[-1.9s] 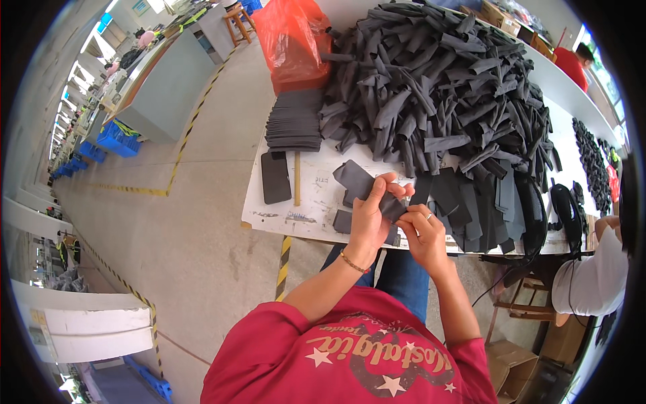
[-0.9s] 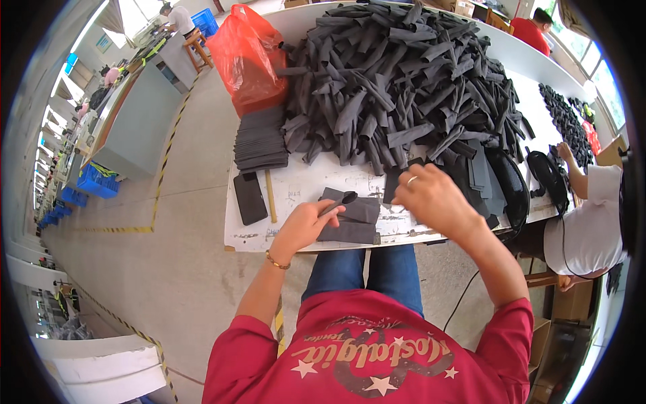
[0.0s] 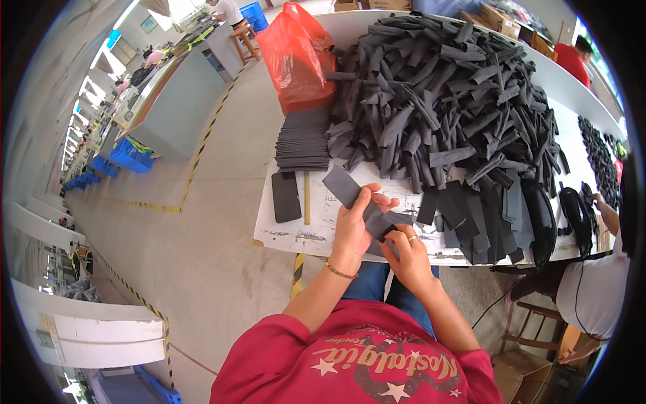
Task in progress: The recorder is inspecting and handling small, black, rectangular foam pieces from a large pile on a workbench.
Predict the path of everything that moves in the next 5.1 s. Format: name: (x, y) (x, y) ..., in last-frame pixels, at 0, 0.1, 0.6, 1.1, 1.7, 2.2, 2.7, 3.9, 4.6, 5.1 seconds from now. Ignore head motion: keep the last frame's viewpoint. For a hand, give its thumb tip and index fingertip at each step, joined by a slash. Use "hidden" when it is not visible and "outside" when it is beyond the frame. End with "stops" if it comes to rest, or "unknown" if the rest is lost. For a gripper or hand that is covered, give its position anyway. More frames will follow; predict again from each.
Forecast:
gray fabric sleeve: (358, 201) (359, 201) (359, 207) (358, 206) (359, 207) (375, 218) (394, 223) stops
gray fabric sleeve: hidden hidden hidden hidden hidden hidden hidden (378, 150) (387, 180) (386, 191)
black rectangular foam insert: hidden hidden hidden hidden hidden hidden hidden (435, 205) (449, 217) (426, 209)
left hand: (364, 189)/(377, 188) (365, 190)/(378, 188) (371, 199)/(384, 197) (371, 199)/(383, 198) (362, 196)/(381, 187) (342, 192)/(351, 191) (370, 175)/(371, 177) (379, 151)/(382, 154) (387, 181)/(392, 167) (389, 187)/(399, 189)
right hand: (385, 245)/(390, 236) (389, 241)/(392, 236) (393, 238)/(395, 233) (392, 237)/(395, 232) (402, 215)/(401, 218) (405, 219)/(406, 222) (427, 214)/(432, 216) (429, 219)/(441, 215) (429, 208)/(439, 196) (419, 214)/(426, 198)

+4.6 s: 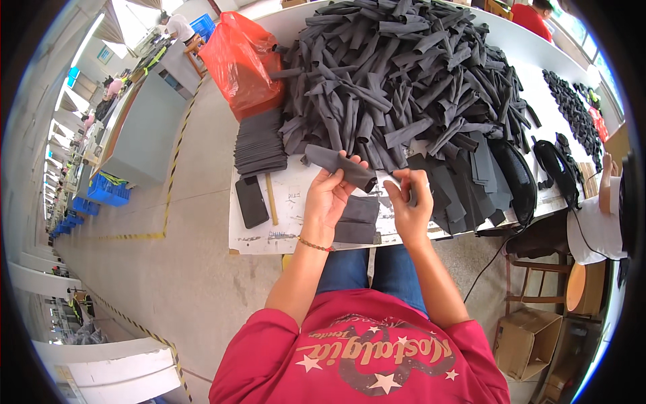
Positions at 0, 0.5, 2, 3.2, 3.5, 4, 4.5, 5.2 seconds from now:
gray fabric sleeve: (341, 167) (342, 178) (326, 179) (305, 188) (300, 191) (298, 197) (298, 194) (307, 189)
black rectangular foam insert: (411, 192) (385, 188) (367, 187) (361, 203) (367, 202) hidden hidden hidden
left hand: (341, 168)/(344, 153) (344, 174)/(355, 174) (334, 172)/(341, 169) (343, 182)/(360, 178) (311, 174)/(324, 163) (322, 182)/(335, 172) (318, 177)/(331, 168) (318, 179)/(334, 165)
right hand: (388, 187)/(395, 173) (379, 194)/(384, 177) (382, 197)/(376, 182) (365, 217)/(367, 203) (372, 217)/(375, 210) (365, 213)/(369, 209) (364, 213)/(368, 209) (359, 193)/(363, 194)

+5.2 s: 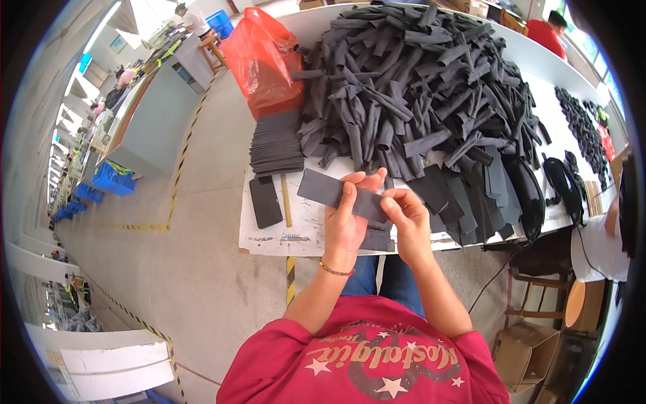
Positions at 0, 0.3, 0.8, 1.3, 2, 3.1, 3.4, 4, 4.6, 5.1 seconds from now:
gray fabric sleeve: (343, 196) (355, 206) (357, 237) (363, 239) stops
gray fabric sleeve: hidden hidden hidden hidden (330, 173) (351, 186) (338, 193) (340, 195) stops
black rectangular foam insert: hidden hidden hidden hidden (438, 187) (386, 199) (381, 209) (384, 213) hidden hidden
left hand: (345, 186)/(361, 173) (321, 191)/(330, 191) (336, 225)/(332, 221) (358, 155)/(347, 154) (330, 172)/(334, 170) (356, 180)/(366, 181) (364, 185)/(374, 176) (367, 190)/(382, 186) (348, 186)/(359, 176) (350, 188)/(362, 178)
right hand: (382, 202)/(386, 204) (391, 211)/(397, 208) (382, 234)/(384, 235) (421, 196)/(428, 189) (443, 197)/(444, 183) (395, 209)/(393, 194) (372, 219)/(381, 191) (385, 230)/(389, 216) (384, 224)/(389, 219) (382, 221)/(388, 217)

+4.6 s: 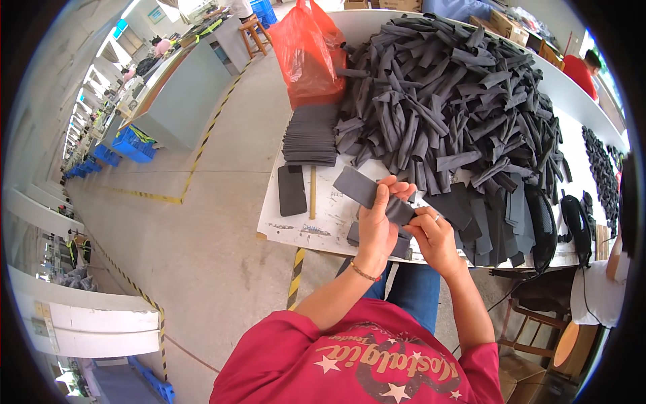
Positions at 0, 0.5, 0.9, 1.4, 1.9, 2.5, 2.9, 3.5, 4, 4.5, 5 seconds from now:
gray fabric sleeve: (373, 196) (373, 197) (372, 193) (379, 201) (372, 208) (401, 218) stops
gray fabric sleeve: hidden hidden hidden (393, 185) (393, 185) (393, 185) (390, 177) (379, 175) (372, 184) (381, 188) (372, 189)
black rectangular foam insert: hidden hidden hidden hidden hidden hidden (435, 205) (437, 214) (417, 218) (408, 205) (406, 223)
left hand: (382, 186)/(392, 179) (383, 189)/(395, 181) (374, 182)/(388, 173) (343, 190)/(351, 186) (341, 183)/(347, 183) (380, 185)/(375, 179) (391, 172)/(387, 175) (378, 174)/(378, 166) (374, 174)/(380, 177) (385, 181)/(390, 181) (392, 185)/(405, 184)
right hand: (408, 229)/(415, 224) (407, 226)/(414, 223) (403, 215)/(409, 219) (413, 216)/(419, 214) (407, 215)/(412, 214) (440, 223)/(447, 217) (438, 222)/(439, 219) (432, 227)/(443, 224) (415, 233)/(428, 211) (420, 217)/(423, 207) (404, 231)/(414, 215)

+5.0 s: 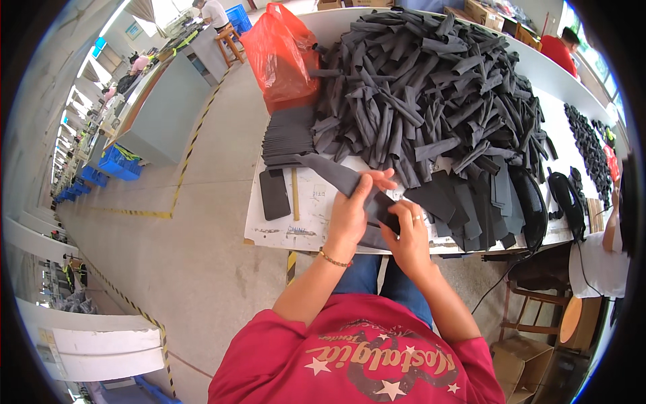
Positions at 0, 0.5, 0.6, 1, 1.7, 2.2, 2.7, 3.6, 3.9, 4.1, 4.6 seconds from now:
gray fabric sleeve: (345, 182) (347, 186) (351, 192) (352, 193) (342, 196) (340, 197) (333, 186) (360, 212) (369, 216) (376, 232) (376, 232)
left hand: (367, 176)/(381, 174) (372, 187)/(387, 184) (372, 187)/(387, 184) (355, 176)/(372, 169) (362, 187)/(378, 182) (360, 188)/(375, 183) (335, 172)/(354, 163) (332, 188)/(341, 187) (342, 185)/(349, 186) (369, 165)/(364, 164) (385, 167)/(385, 171)
right hand: (386, 222)/(393, 204) (383, 222)/(389, 211) (390, 226)/(396, 215) (398, 224)/(403, 218) (388, 223)/(390, 219) (385, 222)/(387, 218) (393, 205)/(395, 209) (383, 225)/(387, 229) (388, 226)/(391, 229) (402, 220)/(414, 213) (422, 212)/(423, 208)

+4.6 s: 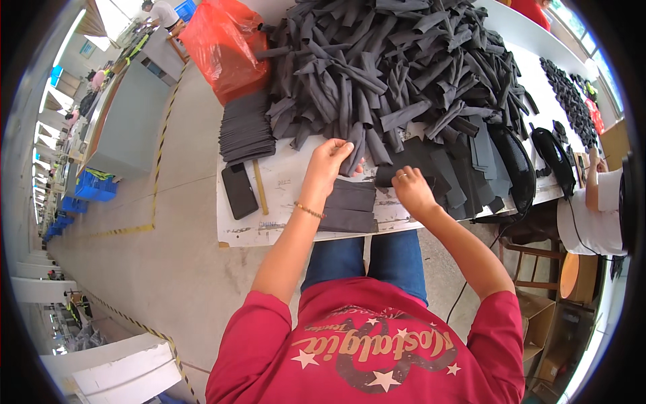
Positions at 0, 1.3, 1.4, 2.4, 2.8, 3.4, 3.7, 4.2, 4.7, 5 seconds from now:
gray fabric sleeve: (353, 150) (318, 166) (317, 164) (321, 184) (315, 182) (318, 182) (319, 182) (286, 177) (325, 193) (338, 191)
black rectangular foam insert: (392, 177) (366, 182) (365, 187) (369, 200) hidden hidden hidden hidden hidden hidden
left hand: (350, 145)/(352, 149) (333, 164)/(331, 155) (333, 164)/(330, 154) (326, 168)/(348, 163) (320, 169)/(339, 161) (325, 172)/(343, 163) (326, 172)/(343, 164) (280, 164)/(297, 148) (284, 172)/(294, 165) (299, 167)/(308, 165)
right hand: (400, 186)/(400, 182) (371, 194)/(369, 175) (368, 194)/(367, 174) (369, 216)/(376, 201) (364, 210)/(369, 204) (360, 206)/(365, 201) (358, 206)/(364, 201) (386, 186)/(386, 179) (364, 196)/(367, 193) (369, 188)/(370, 189)

